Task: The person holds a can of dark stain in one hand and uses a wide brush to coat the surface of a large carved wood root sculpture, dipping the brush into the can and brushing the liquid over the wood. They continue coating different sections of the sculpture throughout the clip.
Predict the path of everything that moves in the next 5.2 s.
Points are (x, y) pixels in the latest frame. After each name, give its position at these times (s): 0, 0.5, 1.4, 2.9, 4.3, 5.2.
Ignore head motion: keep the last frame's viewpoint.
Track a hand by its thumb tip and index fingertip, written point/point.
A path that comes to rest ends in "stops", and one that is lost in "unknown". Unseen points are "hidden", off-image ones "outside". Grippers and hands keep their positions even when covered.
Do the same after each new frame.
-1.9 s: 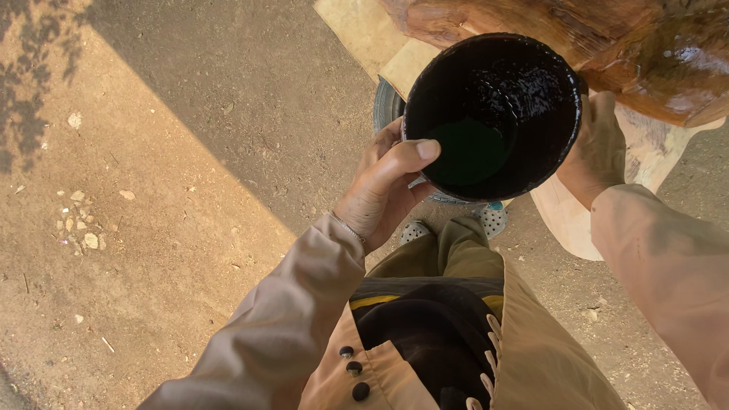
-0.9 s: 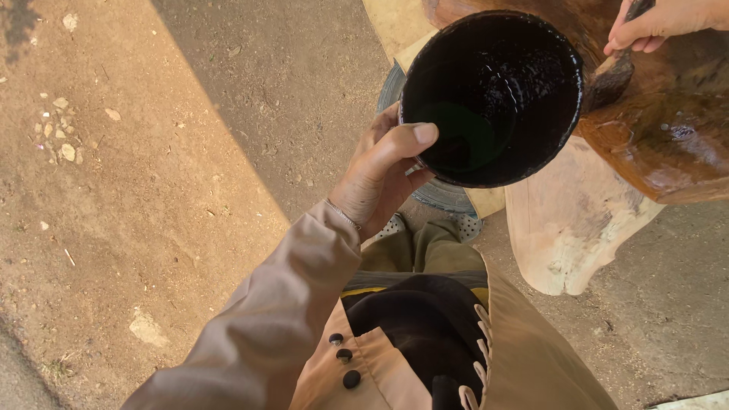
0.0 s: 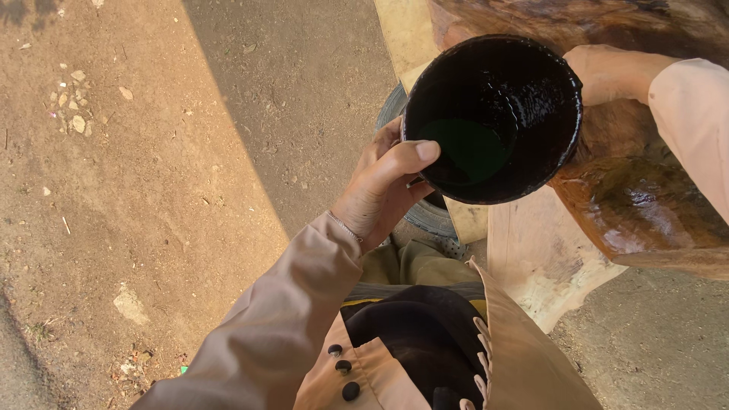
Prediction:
open can of dark stain: (492, 120) (500, 135) (463, 169) (438, 274) outside outside
wide paintbrush with dark handle: (584, 80) (614, 101) hidden (669, 321) outside outside
left hand: (429, 146)/(431, 111) (438, 159)/(446, 121) (384, 196)/(415, 146) (356, 280)/(404, 219) (714, 355)/(685, 302) outside/(714, 298)
right hand: (528, 105)/(550, 84) (587, 97)/(602, 99) (639, 106)/(662, 114) (700, 318)/(693, 331) outside outside

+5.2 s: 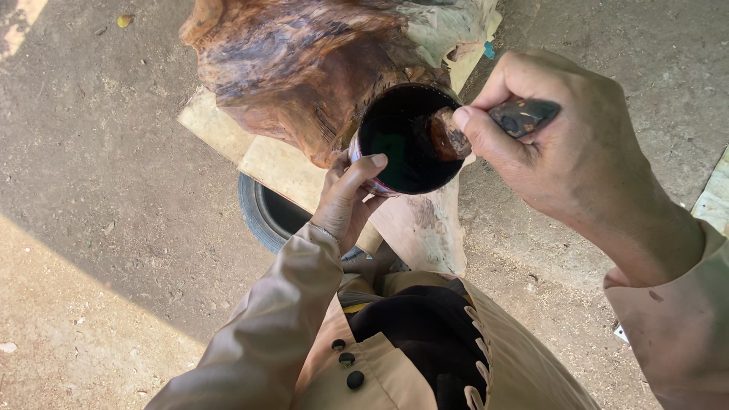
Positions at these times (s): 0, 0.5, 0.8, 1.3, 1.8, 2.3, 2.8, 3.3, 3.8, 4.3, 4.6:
open can of dark stain: (407, 141) (401, 135) (387, 136) (361, 115) (370, 108) (371, 112) (373, 115) (374, 120) (373, 125) (371, 120) (373, 116)
wide paintbrush with dark handle: (476, 128) (482, 97) (528, 109) (511, 140) (509, 141) (495, 155) (456, 195) (409, 215) (458, 178) (500, 144) (466, 171)
left hand: (375, 158)/(382, 147) (368, 153)/(374, 141) (352, 153)/(362, 145) (325, 133)/(339, 129) (331, 125)/(346, 121) (332, 129)/(346, 127) (330, 134)/(345, 129) (330, 137)/(346, 133) (331, 142)/(346, 140) (327, 137)/(345, 135) (328, 136)/(345, 133)
right hand: (460, 116)/(486, 122) (480, 84)/(498, 93) (568, 81)/(562, 97) (524, 132)/(525, 142) (510, 135)/(513, 146) (502, 151)/(505, 159) (463, 191)/(465, 199) (419, 204)/(425, 214) (469, 165)/(472, 174) (507, 136)/(508, 148) (470, 166)/(474, 175)

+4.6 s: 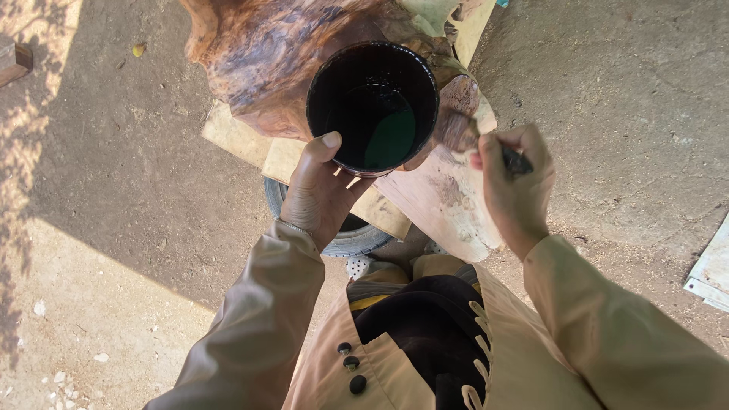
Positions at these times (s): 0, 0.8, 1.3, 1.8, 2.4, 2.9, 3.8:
open can of dark stain: (372, 109) (373, 106) (377, 109) (380, 113) (404, 91) (441, 25) outside
wide paintbrush with dark handle: (482, 145) (514, 98) (479, 149) (531, 126) (619, 64) outside outside
left hand: (329, 141)/(349, 130) (333, 137)/(353, 127) (334, 139)/(353, 127) (336, 144)/(355, 130) (352, 121)/(373, 111) (377, 62)/(392, 74) outside
right hand: (485, 138)/(491, 148) (529, 91)/(535, 104) (487, 140)/(491, 149) (543, 123)/(545, 134) (630, 49)/(635, 64) outside outside

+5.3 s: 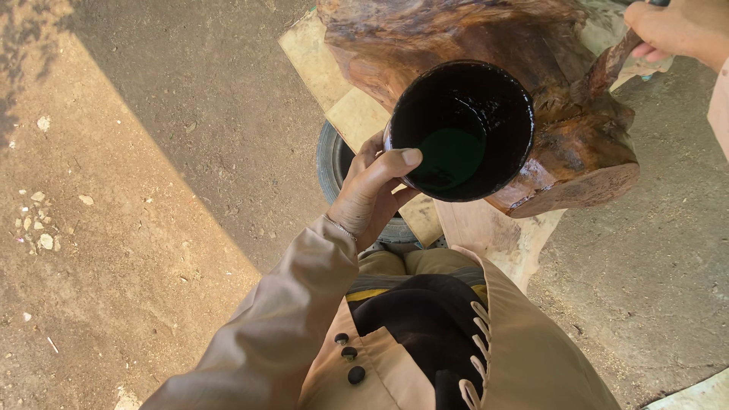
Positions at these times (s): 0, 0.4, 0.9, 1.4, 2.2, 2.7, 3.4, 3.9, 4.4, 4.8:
open can of dark stain: (460, 131) (494, 127) (505, 136) (529, 128) (547, 109) (525, 102) (493, 104) (479, 103) stops
wide paintbrush with dark handle: hidden (611, 31) (682, 8) (686, 106) (712, 92) outside (649, 57) (617, 62) (566, 65) (569, 61)
left hand: (408, 155)/(406, 130) (445, 152)/(438, 126) (467, 155)/(458, 136) (505, 145)/(480, 127) (520, 127)/(499, 112) (493, 122)/(481, 114) (459, 127)/(454, 116) (446, 128)/(439, 117) (445, 125)/(438, 116) (445, 126)/(432, 116)

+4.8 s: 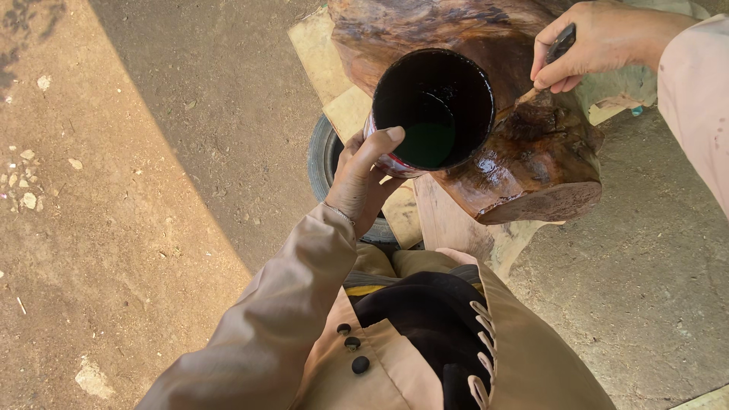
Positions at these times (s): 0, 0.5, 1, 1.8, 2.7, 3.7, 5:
open can of dark stain: (432, 113) (435, 111) (455, 112) (478, 122) (480, 133) (480, 129) (437, 112)
wide paintbrush with dark handle: (535, 88) (564, 84) (659, 108) (675, 151) (625, 110) (677, 137) (523, 65)
left hand: (390, 132)/(395, 123) (394, 131)/(399, 119) (410, 132)/(418, 120) (430, 139)/(439, 128) (432, 147)/(439, 134) (432, 144)/(441, 132) (394, 135)/(400, 121)
right hand: (543, 81)/(549, 80) (559, 78)/(567, 73) (648, 85)/(654, 89) (681, 127)/(685, 138) (648, 87)/(651, 101) (693, 129)/(693, 136) (510, 71)/(521, 77)

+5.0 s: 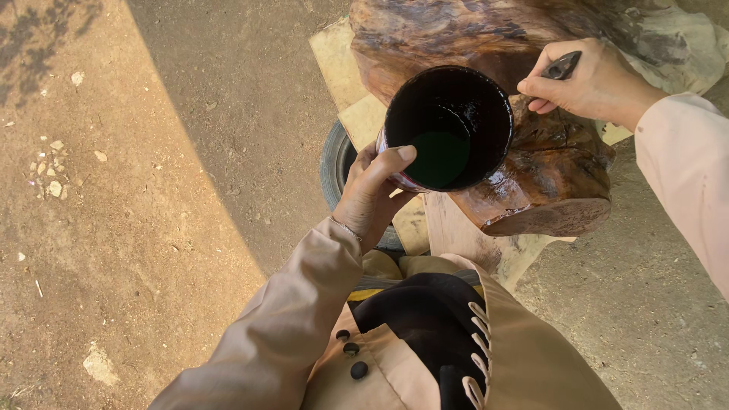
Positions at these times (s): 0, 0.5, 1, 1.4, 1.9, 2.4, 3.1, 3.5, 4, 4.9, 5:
open can of dark stain: (447, 130) (430, 132) (419, 130) (417, 135) (415, 154) (404, 188) (400, 243) (392, 247) (404, 257) (425, 264) (428, 265)
wide paintbrush with dark handle: (535, 87) (538, 75) (532, 77) (579, 82) (647, 113) (663, 167) (646, 202) (527, 228) (601, 210) (519, 229) (505, 258)
left hand: (403, 151)/(411, 136) (390, 154)/(398, 138) (381, 156)/(388, 141) (380, 162)/(389, 145) (378, 176)/(390, 158) (362, 209)/(381, 184) (352, 262)/(377, 230) (342, 268)/(367, 232) (355, 273)/(382, 242) (374, 277)/(397, 244) (377, 276)/(401, 244)
right hand: (522, 91)/(533, 97) (526, 79)/(542, 68) (513, 61)/(523, 64) (555, 74)/(570, 75) (632, 91)/(638, 100) (677, 136)/(678, 140) (673, 192)/(664, 193) (537, 219)/(542, 228) (620, 205)/(620, 216) (524, 227)/(530, 237) (500, 233)/(507, 248)

